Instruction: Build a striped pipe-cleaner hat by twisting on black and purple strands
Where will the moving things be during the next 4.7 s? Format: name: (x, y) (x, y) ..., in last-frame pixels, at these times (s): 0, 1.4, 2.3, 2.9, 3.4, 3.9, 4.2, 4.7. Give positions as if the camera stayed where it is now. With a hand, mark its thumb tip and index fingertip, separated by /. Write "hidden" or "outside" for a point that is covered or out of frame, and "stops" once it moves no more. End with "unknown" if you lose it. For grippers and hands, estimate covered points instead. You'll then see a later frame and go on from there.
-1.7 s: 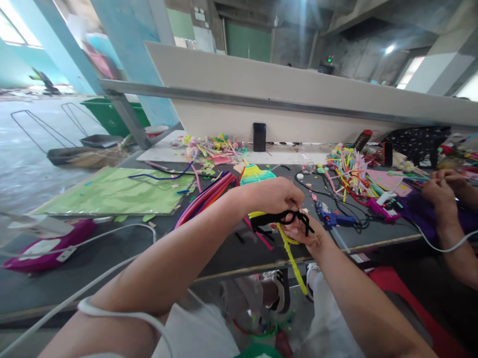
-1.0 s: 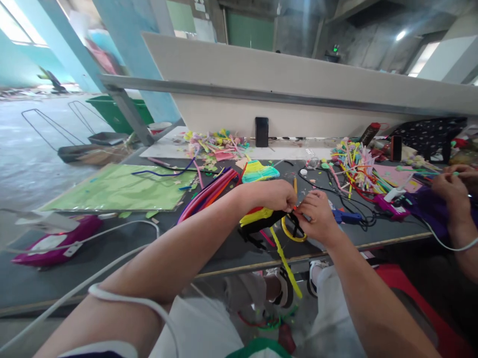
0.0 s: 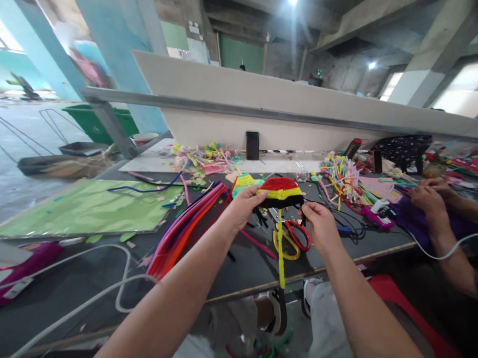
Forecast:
red, yellow and black pipe-cleaner hat: (280, 193) (284, 205) (295, 199) (290, 204) (281, 202) (280, 207) (281, 207) (284, 209)
left hand: (269, 191)/(273, 189) (264, 193)/(278, 200) (269, 205)/(271, 213) (267, 200)/(271, 201) (265, 199)/(264, 203) (269, 203)/(272, 205) (270, 203)/(271, 207) (268, 201)/(270, 209)
right hand: (303, 206)/(303, 209) (302, 213)/(297, 210) (312, 208)/(306, 205) (305, 212)/(299, 209) (307, 209)/(301, 212) (300, 218)/(297, 221) (299, 217)/(299, 224) (302, 208)/(296, 206)

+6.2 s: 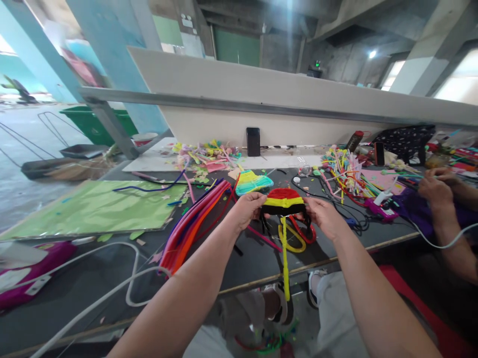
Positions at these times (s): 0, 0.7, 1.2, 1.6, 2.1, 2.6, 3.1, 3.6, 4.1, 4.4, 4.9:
red, yellow and black pipe-cleaner hat: (284, 201) (289, 197) (282, 198) (283, 197) (283, 195) (282, 198) (283, 197) (286, 201) (288, 199) (292, 193) (286, 192)
left hand: (270, 198)/(267, 201) (288, 214)/(286, 222) (285, 210)/(287, 216) (285, 210)/(287, 216) (285, 208)/(286, 214) (253, 181)/(256, 186) (267, 196)/(262, 202) (271, 203)/(266, 204) (272, 201)/(270, 204) (276, 205)/(281, 203) (270, 199)/(267, 202)
right hand: (307, 201)/(300, 200) (306, 203)/(305, 201) (303, 204)/(299, 203) (304, 207)/(307, 214) (303, 211)/(302, 213) (304, 214)/(304, 216) (305, 212)/(304, 211) (305, 204)/(303, 210) (307, 202)/(307, 209) (312, 198)/(310, 203) (308, 205)/(302, 210)

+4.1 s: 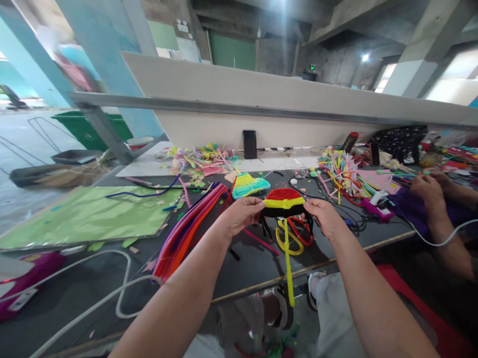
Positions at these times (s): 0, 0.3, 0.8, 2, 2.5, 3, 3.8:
red, yellow and black pipe-cleaner hat: (284, 202) (288, 196) (282, 194) (276, 199) (259, 183) (249, 177) (250, 180)
scissors with red and yellow handles: (291, 231) (291, 231) (291, 231) (291, 231) (286, 222) (307, 222) (320, 218)
left hand: (268, 204)/(266, 207) (272, 208)/(277, 206) (266, 201)/(263, 205) (266, 205)/(267, 205) (251, 192)/(253, 191) (241, 189)/(244, 189) (242, 192)/(245, 192)
right hand: (303, 204)/(303, 211) (308, 200)/(306, 205) (304, 207)/(298, 213) (303, 206)/(298, 208) (287, 239)/(285, 222) (307, 227)/(301, 214) (315, 223)/(320, 208)

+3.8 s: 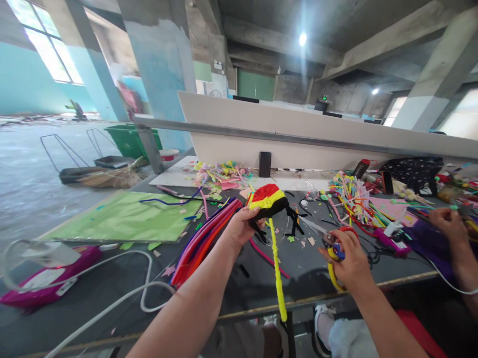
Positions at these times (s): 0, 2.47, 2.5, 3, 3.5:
scissors with red and yellow handles: (331, 244) (321, 240) (322, 241) (316, 252) (316, 251)
right hand: (326, 248)/(331, 233) (312, 247)/(315, 232) (313, 249)/(315, 234) (311, 270)/(307, 246) (310, 263)/(307, 244)

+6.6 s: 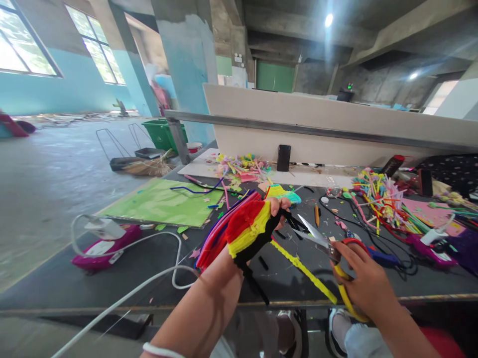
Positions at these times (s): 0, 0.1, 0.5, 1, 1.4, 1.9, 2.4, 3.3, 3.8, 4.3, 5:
red, yellow and black pipe-cleaner hat: (250, 230) (252, 231) (261, 238) (267, 245) (267, 245) (284, 241) (316, 214) (329, 227) (328, 228) (324, 230) (318, 226)
scissors with red and yellow handles: (335, 252) (336, 252) (331, 250) (330, 249) (328, 249) (326, 244) (333, 259) stops
right hand: (339, 266)/(331, 244) (341, 267)/(333, 244) (336, 265)/(329, 243) (333, 262)/(326, 240) (331, 261)/(325, 244) (325, 249)/(327, 227) (369, 224)/(337, 212) (342, 230)/(334, 226) (341, 233)/(336, 232) (339, 229)/(332, 232) (334, 229)/(331, 229)

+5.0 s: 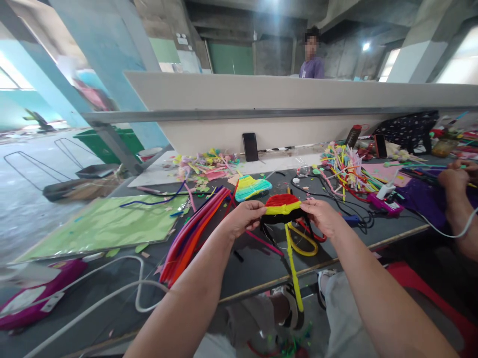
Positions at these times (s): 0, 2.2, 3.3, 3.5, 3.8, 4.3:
red, yellow and black pipe-cleaner hat: (283, 208) (277, 210) (273, 209) (271, 211) (271, 212) (273, 218)
long black pipe cleaner: hidden (160, 145) (227, 233) (232, 235) (250, 242) (256, 243)
left hand: (268, 209)/(263, 213) (153, 132)/(156, 132) (231, 231)/(228, 228) (233, 233)/(231, 230) (256, 238)/(255, 236) (260, 239)/(258, 237)
right hand: (298, 207)/(297, 207) (291, 208)/(290, 208) (289, 207)/(287, 207) (288, 209)/(285, 209) (286, 209)/(284, 210) (289, 212)/(287, 212)

